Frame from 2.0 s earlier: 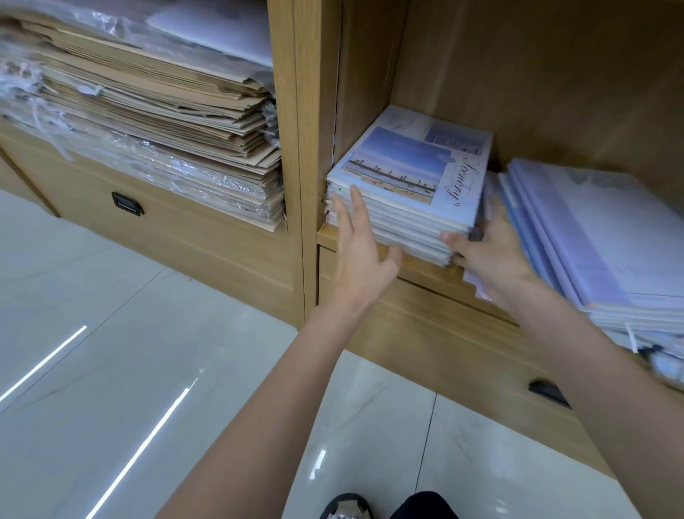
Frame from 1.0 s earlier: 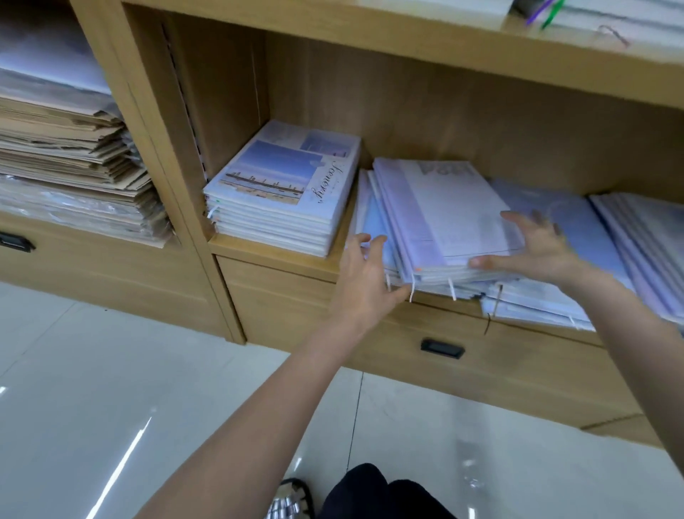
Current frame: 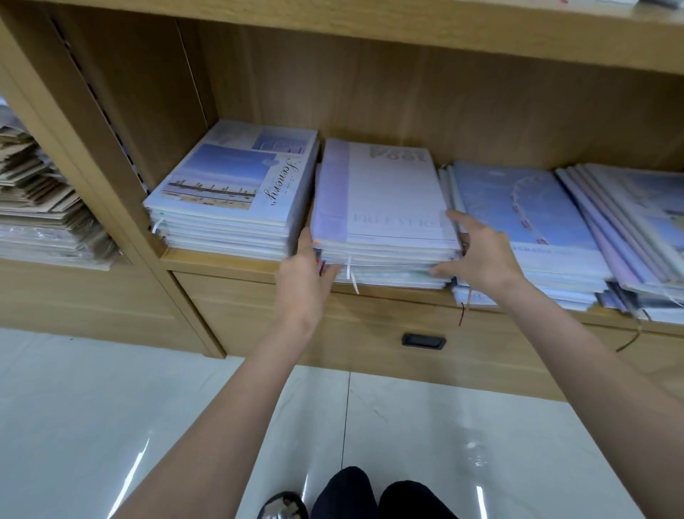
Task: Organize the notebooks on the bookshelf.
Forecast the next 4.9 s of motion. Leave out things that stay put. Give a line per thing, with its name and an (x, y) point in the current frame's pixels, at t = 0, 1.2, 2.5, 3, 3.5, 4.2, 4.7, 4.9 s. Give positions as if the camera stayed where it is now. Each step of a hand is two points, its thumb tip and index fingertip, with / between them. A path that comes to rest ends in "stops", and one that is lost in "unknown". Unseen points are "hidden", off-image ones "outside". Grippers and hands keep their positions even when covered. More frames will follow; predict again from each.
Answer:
stack of lavender and white notebooks: (382, 217) (386, 212) (387, 249) (390, 218) (383, 215) stops
lavender Free Verse notebook bundle: (383, 195) (388, 191) (381, 165) (391, 195) (386, 192) stops
left hand: (339, 258)/(310, 227) (313, 250)/(311, 214) (318, 207)/(299, 187) (309, 263)/(313, 236) (312, 265)/(311, 224) (312, 275)/(313, 238) (323, 279)/(317, 235) (330, 284)/(317, 238)
right hand: (427, 270)/(447, 208) (431, 247)/(444, 228) (446, 191)/(447, 160) (443, 232)/(442, 221) (418, 263)/(444, 206) (419, 274)/(444, 212) (436, 264)/(449, 204) (421, 284)/(443, 206)

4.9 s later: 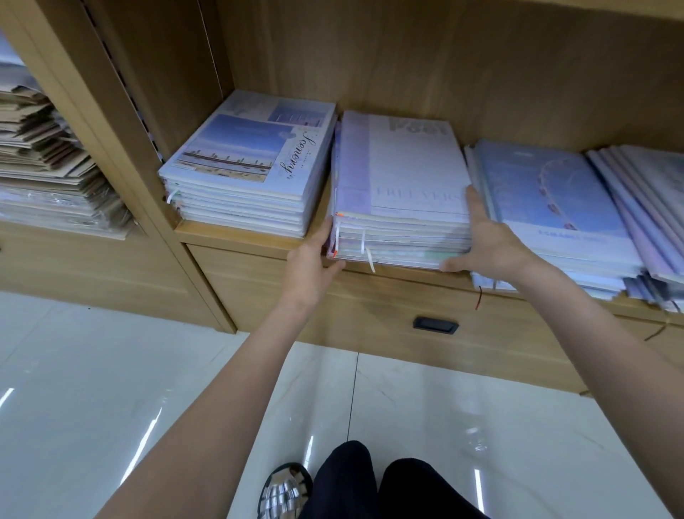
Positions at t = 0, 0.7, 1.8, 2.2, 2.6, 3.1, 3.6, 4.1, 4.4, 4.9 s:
left hand: (343, 262)/(332, 215) (324, 243)/(324, 226) (317, 256)/(317, 218) (318, 258)/(319, 206) (318, 257)/(319, 203) (312, 257)/(313, 213) (316, 227)/(317, 200) (314, 221)/(312, 189) (313, 218)/(311, 192) (326, 265)/(330, 231)
right hand: (438, 265)/(465, 185) (425, 253)/(460, 220) (430, 246)/(466, 210) (422, 249)/(458, 195) (428, 249)/(453, 204) (425, 256)/(454, 191) (432, 237)/(458, 189) (430, 237)/(456, 196) (436, 236)/(452, 196) (434, 269)/(458, 192)

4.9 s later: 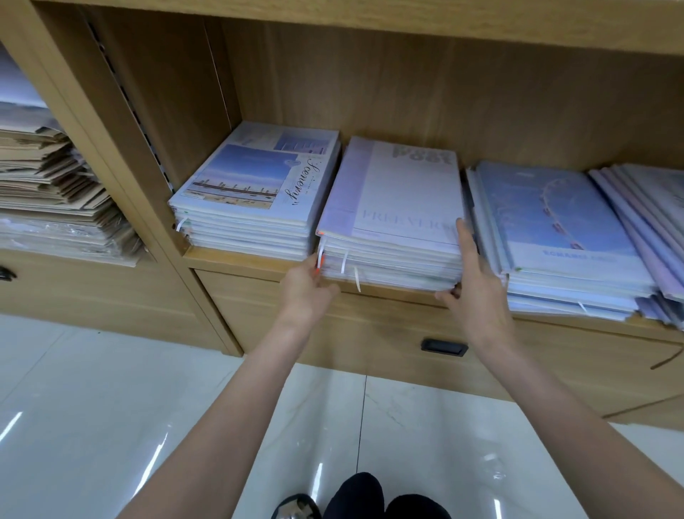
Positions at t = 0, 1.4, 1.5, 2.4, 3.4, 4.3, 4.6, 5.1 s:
stack of lavender and white notebooks: (393, 215) (403, 198) (403, 198) (394, 197) (418, 186) (420, 177) (451, 184) (451, 184)
lavender Free Verse notebook bundle: (395, 193) (400, 186) (400, 187) (398, 186) (404, 187) stops
left hand: (331, 289)/(335, 255) (329, 231)/(321, 210) (330, 234)/(323, 214) (325, 239)/(322, 224) (324, 235)/(325, 206) (326, 245)/(327, 210) (324, 237)/(342, 231) (348, 188)/(339, 198)
right hand: (440, 291)/(460, 215) (445, 239)/(451, 210) (442, 243)/(454, 211) (438, 253)/(454, 215) (440, 256)/(461, 222) (454, 251)/(468, 220) (460, 230)/(474, 219) (459, 226)/(475, 212)

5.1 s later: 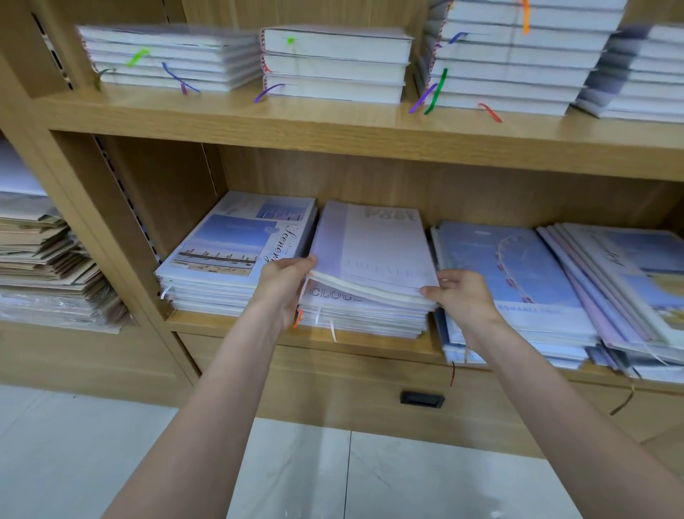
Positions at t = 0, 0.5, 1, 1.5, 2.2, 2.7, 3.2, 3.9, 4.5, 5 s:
stack of lavender and white notebooks: (370, 305) (370, 305) (350, 280) (358, 277) (361, 277) (361, 275) (363, 271) stops
lavender Free Verse notebook bundle: (373, 249) (375, 226) (364, 252) stops
left hand: (318, 257)/(312, 264) (317, 264)/(316, 242) (298, 306)/(304, 287) (297, 303)/(297, 273) (296, 311)/(303, 310) (308, 330)/(294, 287) (317, 332)/(295, 287) (469, 368)/(446, 311) (462, 342)/(451, 289) (459, 339)/(458, 290)
right hand: (420, 286)/(434, 272) (427, 282)/(445, 260) (407, 297)/(427, 274) (413, 311)/(420, 292) (407, 328)/(427, 323) (399, 325)/(409, 312) (392, 334)/(411, 302) (546, 373)/(566, 314) (525, 352)/(555, 307) (520, 360)/(549, 303)

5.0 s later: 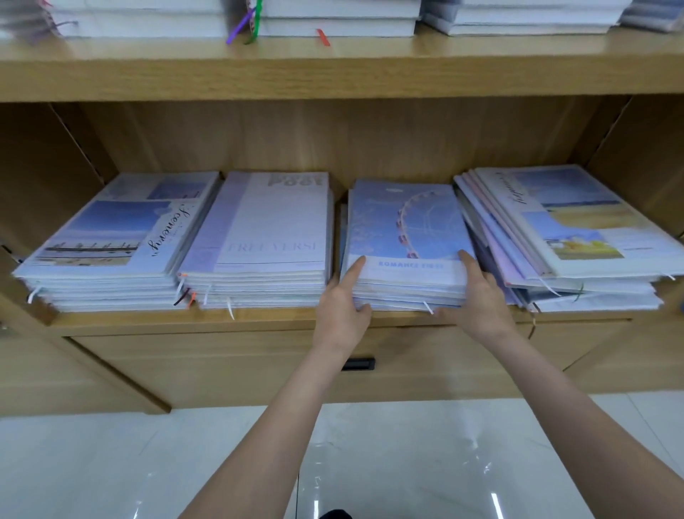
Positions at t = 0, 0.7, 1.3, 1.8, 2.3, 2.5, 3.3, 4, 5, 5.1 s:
stack of blue Ferris wheel notebooks: (408, 238) (407, 258) (403, 257) (400, 254) (405, 254) (403, 253) (405, 253) (403, 255) (406, 247) (407, 240)
left hand: (367, 300)/(363, 250) (333, 333)/(332, 289) (334, 339)/(341, 309) (337, 331)/(337, 309) (333, 334)/(335, 304) (335, 332)/(334, 298) (331, 332)/(342, 298) (343, 341)/(335, 286) (350, 320)/(351, 286) (354, 309)/(364, 281)
right hand: (430, 311)/(456, 251) (453, 336)/(468, 274) (460, 340)/(470, 264) (461, 325)/(457, 261) (452, 319)/(461, 269) (453, 318)/(465, 271) (464, 324)/(472, 285) (462, 330)/(470, 289) (467, 308)/(458, 252) (469, 295)/(460, 245)

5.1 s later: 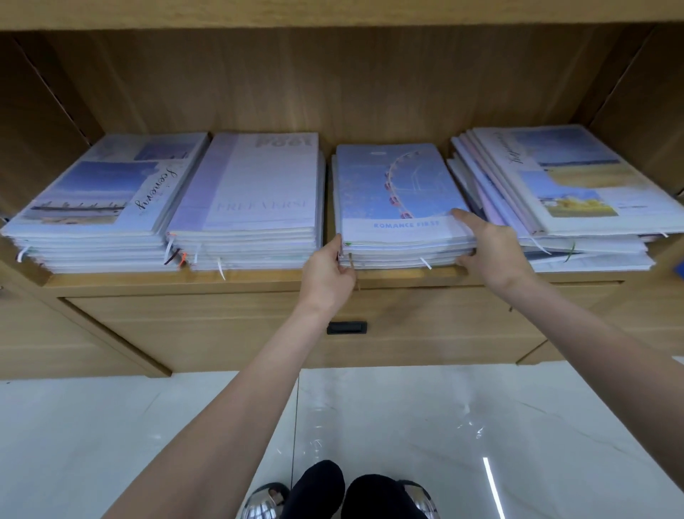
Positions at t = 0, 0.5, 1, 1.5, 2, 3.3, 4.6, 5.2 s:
stack of yellow landscape notebooks: (564, 189) (564, 189) (564, 189) (564, 189) (564, 189) (553, 189) (557, 188) (547, 187)
left hand: (344, 270)/(355, 242) (346, 254)/(344, 233) (353, 265)/(346, 236) (351, 275)/(341, 238) (354, 277)/(332, 227) (558, 264)/(510, 213) (548, 266)/(511, 185) (492, 251)/(475, 198)
right hand: (459, 256)/(452, 205) (451, 252)/(463, 216) (445, 256)/(456, 222) (454, 258)/(455, 227) (458, 260)/(457, 219) (605, 245)/(644, 208) (610, 249)/(677, 204) (584, 265)/(623, 227)

